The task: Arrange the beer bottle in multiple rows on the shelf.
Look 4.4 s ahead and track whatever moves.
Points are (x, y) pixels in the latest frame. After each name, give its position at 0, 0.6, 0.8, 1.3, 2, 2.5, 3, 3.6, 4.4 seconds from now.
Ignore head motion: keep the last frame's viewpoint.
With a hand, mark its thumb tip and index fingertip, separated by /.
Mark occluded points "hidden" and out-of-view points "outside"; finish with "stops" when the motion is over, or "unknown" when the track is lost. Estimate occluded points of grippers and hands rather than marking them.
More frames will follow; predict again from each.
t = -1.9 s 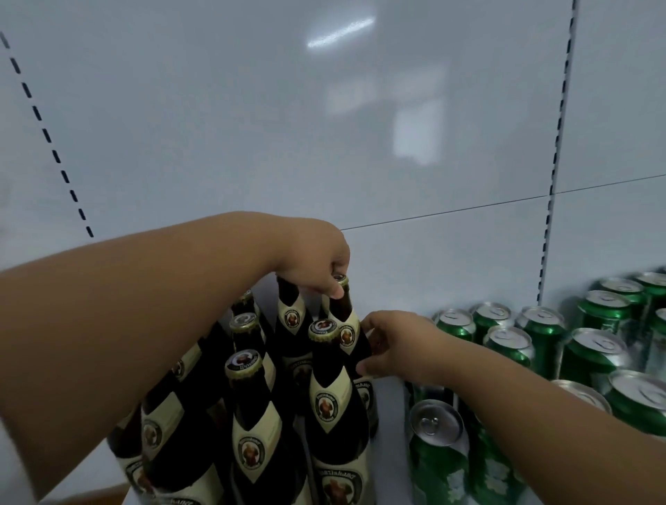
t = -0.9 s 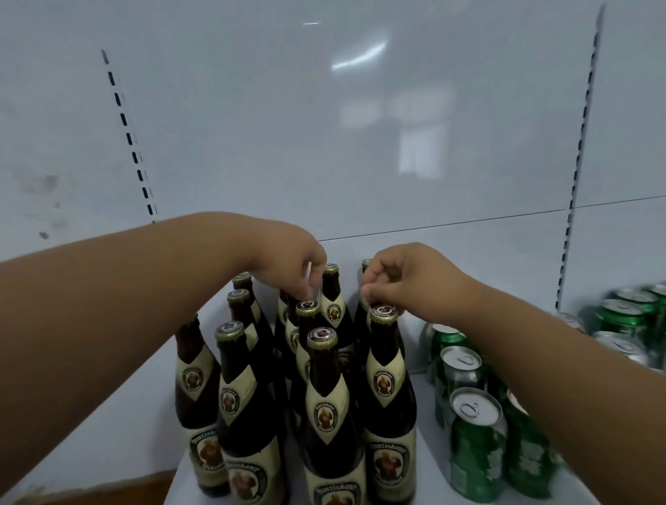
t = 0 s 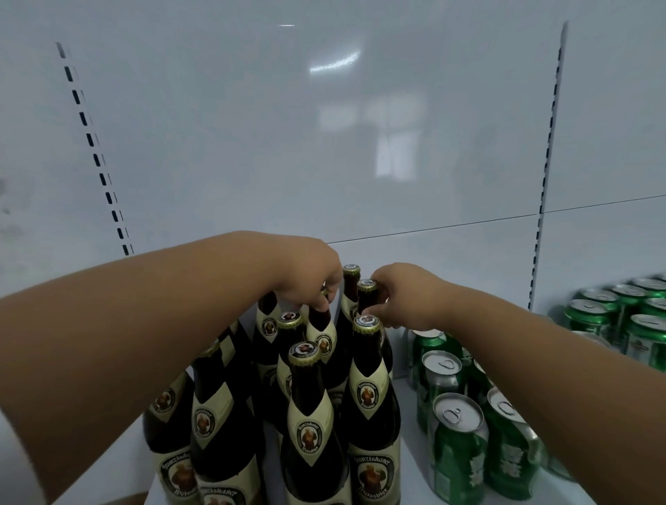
brown beer bottle with cream label: (171, 432) (171, 432) (171, 432) (171, 432) (171, 432) (183, 423) (218, 390) (220, 389) (228, 354)
brown beer bottle with cream label: (221, 448) (221, 448) (221, 448) (221, 448) (221, 448) (221, 448) (221, 448) (221, 448) (207, 438)
brown beer bottle with cream label: (235, 359) (235, 359) (235, 359) (235, 359) (269, 354) (279, 371) (277, 370) (271, 357) (271, 357)
left hand: (328, 301)/(329, 298) (317, 303)/(317, 288) (283, 289)/(283, 278) (205, 313)/(210, 298) (201, 345)/(180, 342) (185, 351)/(185, 338) (219, 329)/(217, 320) (225, 328)/(218, 318) (209, 446)/(192, 395)
right hand: (362, 313)/(378, 306) (341, 293)/(350, 270) (313, 283)/(318, 266) (229, 304)/(232, 284) (232, 314)/(251, 299) (258, 325)/(263, 305) (260, 320)/(258, 293) (220, 317)/(209, 317) (181, 362)/(193, 349)

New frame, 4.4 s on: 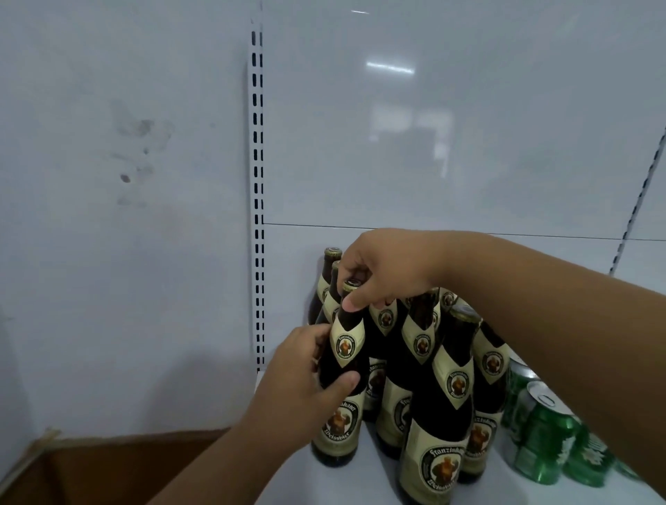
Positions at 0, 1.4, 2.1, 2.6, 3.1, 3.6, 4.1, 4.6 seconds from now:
brown beer bottle with cream label: (442, 411) (442, 411) (455, 415) (483, 416) (518, 399) (491, 371) (492, 371) (480, 366)
brown beer bottle with cream label: (487, 390) (487, 390) (470, 379) (442, 336) (441, 366) stops
left hand: (360, 379)/(352, 333) (410, 379)/(411, 364) (489, 371)/(460, 352) (521, 374)/(481, 350) (568, 403)/(506, 356) (502, 405)/(504, 410) (490, 405)/(494, 409) (370, 353)/(331, 333)
right hand: (340, 305)/(344, 296) (398, 293)/(402, 288) (475, 324)/(476, 312) (464, 298)/(465, 288) (537, 338)/(550, 327) (506, 319)/(520, 320) (530, 316)/(504, 322) (527, 295)/(476, 312)

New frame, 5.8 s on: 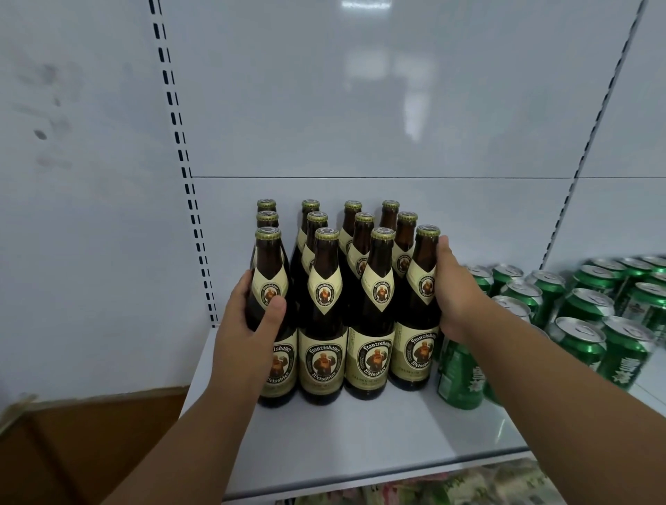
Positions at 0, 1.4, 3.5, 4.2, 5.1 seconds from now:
left hand: (277, 297)/(258, 268) (214, 244)/(242, 248) (251, 250)/(265, 241) (308, 215)/(319, 207) (373, 195)/(371, 192)
right hand: (438, 236)/(398, 260) (448, 217)/(394, 244) (394, 236)/(390, 232) (345, 218)/(337, 209) (404, 199)/(404, 200)

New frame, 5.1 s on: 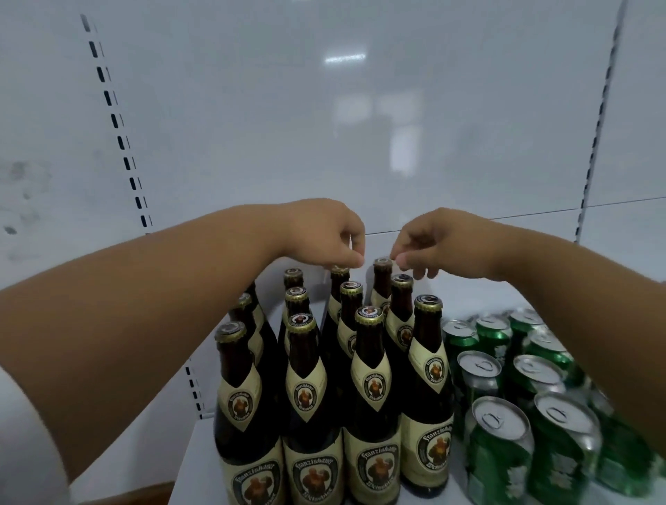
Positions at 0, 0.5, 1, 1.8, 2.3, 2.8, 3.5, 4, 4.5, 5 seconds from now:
left hand: (361, 261)/(359, 258) (408, 296)/(408, 288) (406, 296)/(407, 292) (387, 269)/(390, 268) (459, 287)/(439, 290) (443, 324)/(443, 305) (443, 323)/(440, 307) (446, 318)/(437, 282) (379, 353)/(380, 333) (383, 352)/(379, 331)
right hand: (397, 262)/(397, 264) (426, 340)/(421, 331) (415, 330)/(415, 332) (410, 308)/(404, 339) (454, 347)/(447, 349) (421, 382)/(438, 355) (421, 382)/(441, 363) (425, 405)/(446, 391) (361, 459)/(394, 430) (364, 456)/(394, 431)

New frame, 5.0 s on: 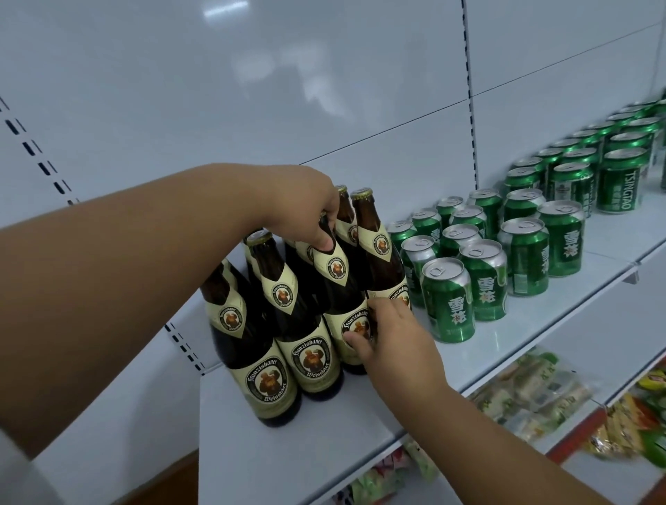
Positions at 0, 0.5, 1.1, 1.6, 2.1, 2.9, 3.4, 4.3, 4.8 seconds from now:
left hand: (334, 244)/(327, 231) (332, 244)/(329, 229) (323, 245)/(304, 213) (284, 260)/(281, 250) (283, 259)/(280, 248) (225, 280)/(216, 271) (224, 283)/(194, 255) (263, 341)/(222, 327) (302, 345)/(223, 322)
right hand: (345, 329)/(363, 305) (389, 295)/(399, 258) (365, 317)/(372, 298) (295, 365)/(323, 336) (302, 358)/(324, 343) (253, 386)/(284, 372) (307, 358)/(319, 361) (385, 217)/(383, 212) (364, 247)/(368, 232)

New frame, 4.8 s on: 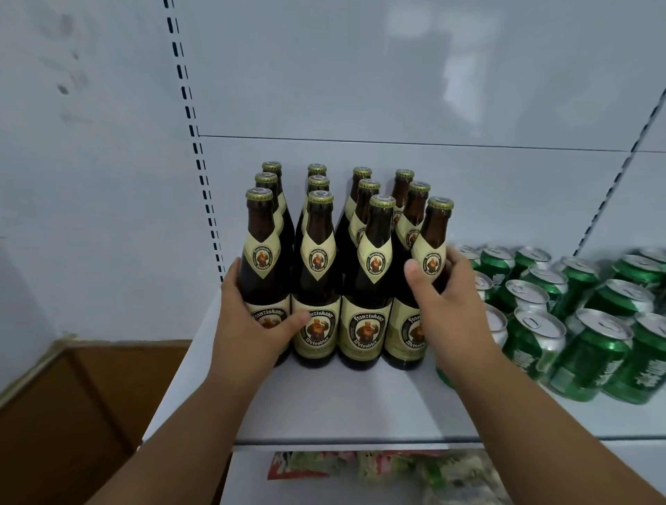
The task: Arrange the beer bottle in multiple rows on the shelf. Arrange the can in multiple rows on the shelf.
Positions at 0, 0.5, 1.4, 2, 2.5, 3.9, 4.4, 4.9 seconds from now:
brown beer bottle with cream label: (420, 283) (419, 283) (419, 288) (418, 286) (420, 287) (466, 258) stops
left hand: (308, 314)/(252, 257) (306, 317)/(256, 262) (308, 323)/(274, 287) (367, 359)/(370, 331) (354, 354)/(356, 337) (491, 253)/(497, 248) (472, 261)/(464, 245) (464, 262)/(467, 242)
right hand: (413, 258)/(426, 245) (404, 273)/(422, 250) (404, 266)/(416, 244) (409, 271)/(419, 244) (411, 275)/(421, 246) (498, 252)/(492, 245) (490, 264)/(488, 243) (490, 261)/(494, 245)

